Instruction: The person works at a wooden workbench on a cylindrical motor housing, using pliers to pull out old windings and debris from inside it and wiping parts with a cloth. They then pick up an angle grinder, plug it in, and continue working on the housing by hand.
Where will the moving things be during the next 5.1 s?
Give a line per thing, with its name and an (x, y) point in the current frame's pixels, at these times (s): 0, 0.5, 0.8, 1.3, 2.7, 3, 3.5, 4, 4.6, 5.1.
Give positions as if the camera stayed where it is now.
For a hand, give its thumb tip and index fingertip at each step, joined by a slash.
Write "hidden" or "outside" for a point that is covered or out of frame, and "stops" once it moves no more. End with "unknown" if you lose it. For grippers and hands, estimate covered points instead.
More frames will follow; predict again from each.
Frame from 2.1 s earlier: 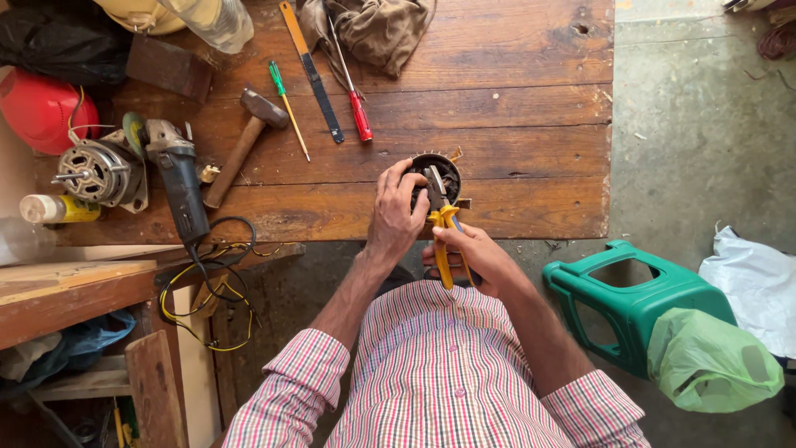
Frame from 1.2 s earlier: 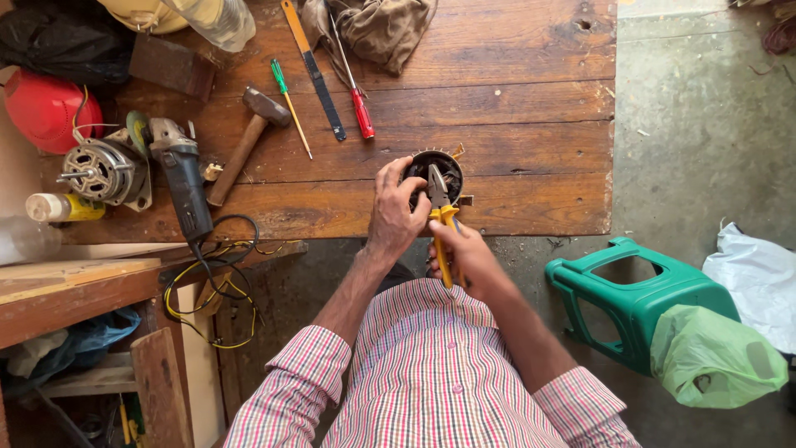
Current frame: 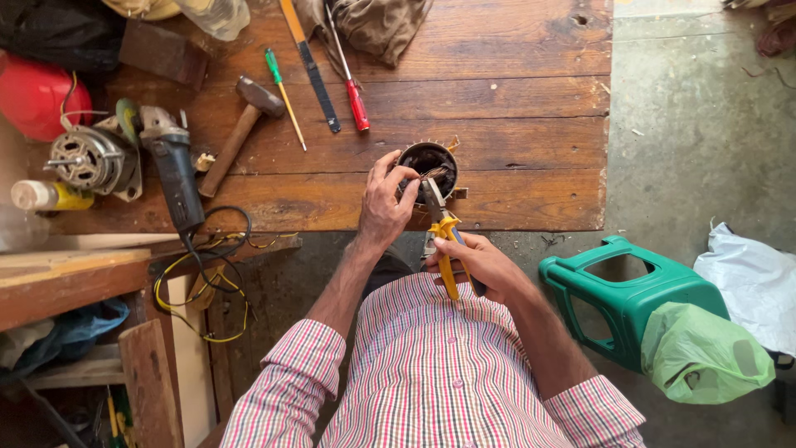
yellow-handled pliers: (444, 228) (443, 221) (449, 214) (474, 234) (464, 239) (465, 235) (442, 221) (453, 210) (455, 203) (454, 200)
left hand: (415, 183)/(413, 176) (416, 189)/(415, 181) (412, 190)/(409, 183) (435, 194)/(421, 161) (418, 168)/(415, 163) (422, 177)/(413, 171) (418, 179)/(415, 172) stops
right hand: (440, 242)/(433, 250) (435, 242)/(436, 251) (444, 228)/(439, 235) (469, 251)/(458, 255) (459, 259)/(454, 263) (458, 255)/(453, 260) (437, 239)/(431, 247) (461, 212)/(445, 235) (448, 200)/(444, 234) (442, 198)/(445, 232)

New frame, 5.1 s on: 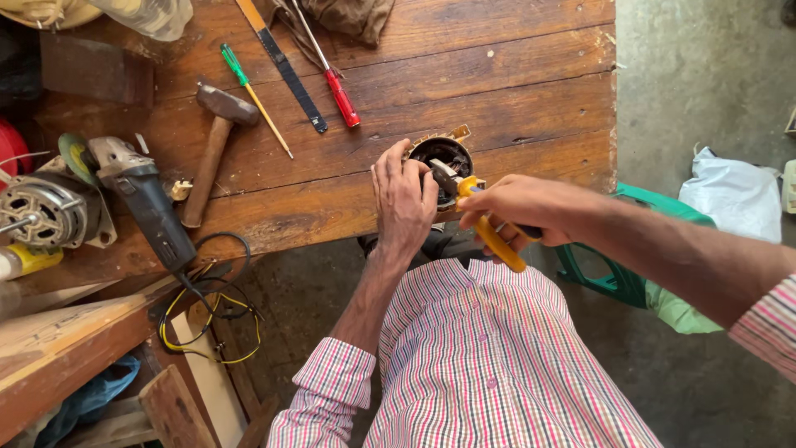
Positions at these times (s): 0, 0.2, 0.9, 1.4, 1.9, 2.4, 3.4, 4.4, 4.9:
yellow-handled pliers: (473, 197) (465, 192) (456, 197) (451, 207) (448, 209) (447, 206) (446, 201) (468, 210) (525, 229)
left hand: (430, 174)/(423, 170) (430, 175)/(423, 172) (427, 176)/(422, 173) (431, 188)/(426, 179) (429, 180)/(425, 170) (424, 178)/(421, 168) (424, 181)/(424, 174) (426, 178)/(417, 169) (431, 172)/(414, 149)
right hand: (460, 198)/(466, 230) (457, 193)/(456, 225) (446, 201)/(446, 229) (443, 235)/(446, 253) (441, 230)/(440, 249) (443, 232)/(436, 234) (444, 231)/(444, 234) (467, 234)/(444, 226) (516, 265)/(483, 223)

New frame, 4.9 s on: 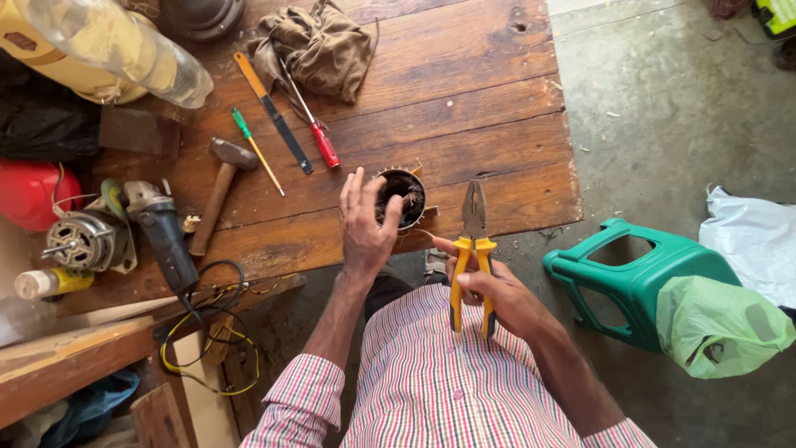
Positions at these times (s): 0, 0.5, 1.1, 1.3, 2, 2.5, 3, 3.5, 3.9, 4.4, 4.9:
yellow-handled pliers: (474, 246) (495, 277) (512, 284) (533, 270) (525, 224) (516, 223) (519, 230) (527, 236) (528, 230) (533, 237) (526, 235)
left hand: (394, 200)/(380, 182) (408, 200)/(400, 198) (410, 183)/(405, 187) (417, 173)/(412, 175) (403, 205)/(398, 199) (399, 208)/(394, 199) (400, 200)/(397, 199) (397, 190)/(391, 190) (413, 219)/(399, 201) (404, 211)/(397, 202) (431, 238)/(399, 201)
right hand: (463, 278)/(440, 244) (488, 314)/(468, 303) (516, 330)/(480, 314) (529, 315)/(492, 301) (514, 256)/(493, 241) (503, 255)/(483, 240) (508, 262)/(488, 246) (511, 268)/(493, 251) stops

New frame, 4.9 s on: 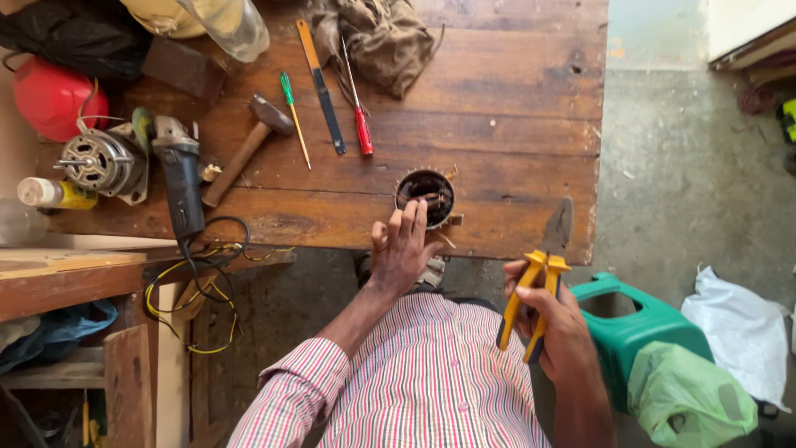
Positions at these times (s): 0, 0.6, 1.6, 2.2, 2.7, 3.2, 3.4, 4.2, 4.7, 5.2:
yellow-handled pliers: (545, 264) (554, 258) (557, 269) (540, 262) (542, 266) (536, 266) (537, 268) (534, 270) (524, 228) (504, 179)
left hand: (443, 246)/(423, 203) (435, 231)/(431, 212) (418, 192)/(413, 186) (433, 220)/(420, 197) (436, 235)/(420, 201) (437, 237)/(426, 197) (435, 236)/(419, 202) (427, 198)/(425, 198) (433, 189)/(428, 196) (363, 204)/(358, 205)
right hand: (525, 289)/(511, 269) (533, 283)/(518, 263) (535, 293)/(522, 273) (518, 287)/(504, 267) (520, 291)/(507, 271) (515, 291)/(502, 271) (515, 293)/(502, 273) (514, 292)/(502, 273) (507, 251)/(498, 238) (492, 195)/(512, 191)

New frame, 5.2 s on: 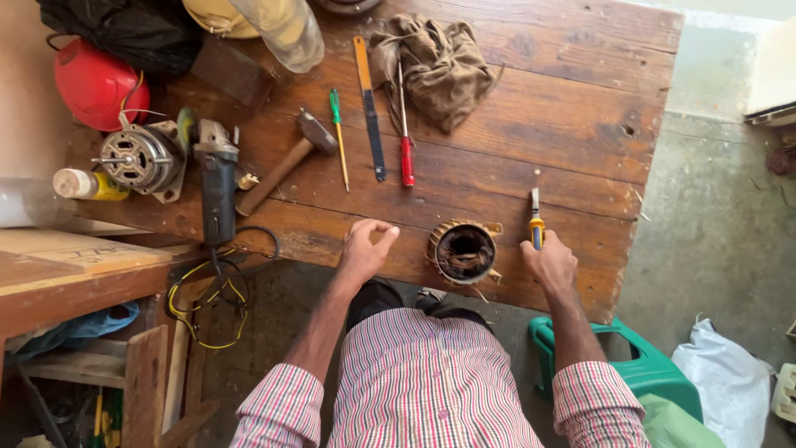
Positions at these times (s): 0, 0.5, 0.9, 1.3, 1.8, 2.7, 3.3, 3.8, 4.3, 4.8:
brown cloth rag: (432, 70) (430, 69) (438, 81) (556, 115) (438, 205) (452, 99) (359, 83) stops
left hand: (394, 232)/(388, 231) (449, 100)/(445, 69) (378, 78)/(407, 69) (510, 257)/(510, 211) (441, 217)/(446, 165) (473, 132)/(450, 107) (461, 256)/(458, 235) (459, 245)/(454, 238) (452, 242)/(448, 234) (449, 247)/(446, 240)
right hand: (522, 239)/(541, 236) (541, 279)/(560, 265) (578, 187)/(567, 164) (594, 116)/(551, 97) (493, 282)/(512, 225) (511, 336)/(469, 285) (536, 321)/(519, 307) (537, 317)/(518, 304) (470, 263)/(473, 241) (459, 252)/(465, 244)

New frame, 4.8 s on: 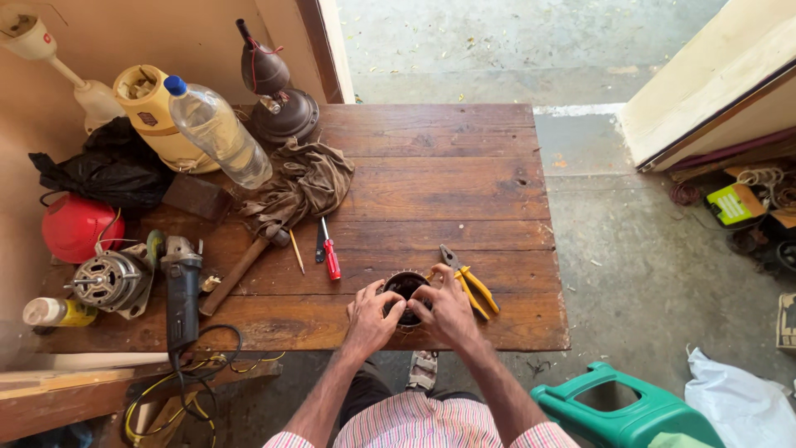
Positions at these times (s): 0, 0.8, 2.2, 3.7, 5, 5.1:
left hand: (402, 305)/(400, 301) (406, 299)/(404, 296) (411, 307)/(409, 303) (402, 302)/(399, 297) (405, 304)/(399, 285) (406, 304)/(401, 283)
right hand: (409, 305)/(415, 298) (415, 300)/(420, 296) (466, 321)/(463, 314) (408, 302)/(415, 295) (411, 305)/(416, 287) (410, 303)/(414, 286)

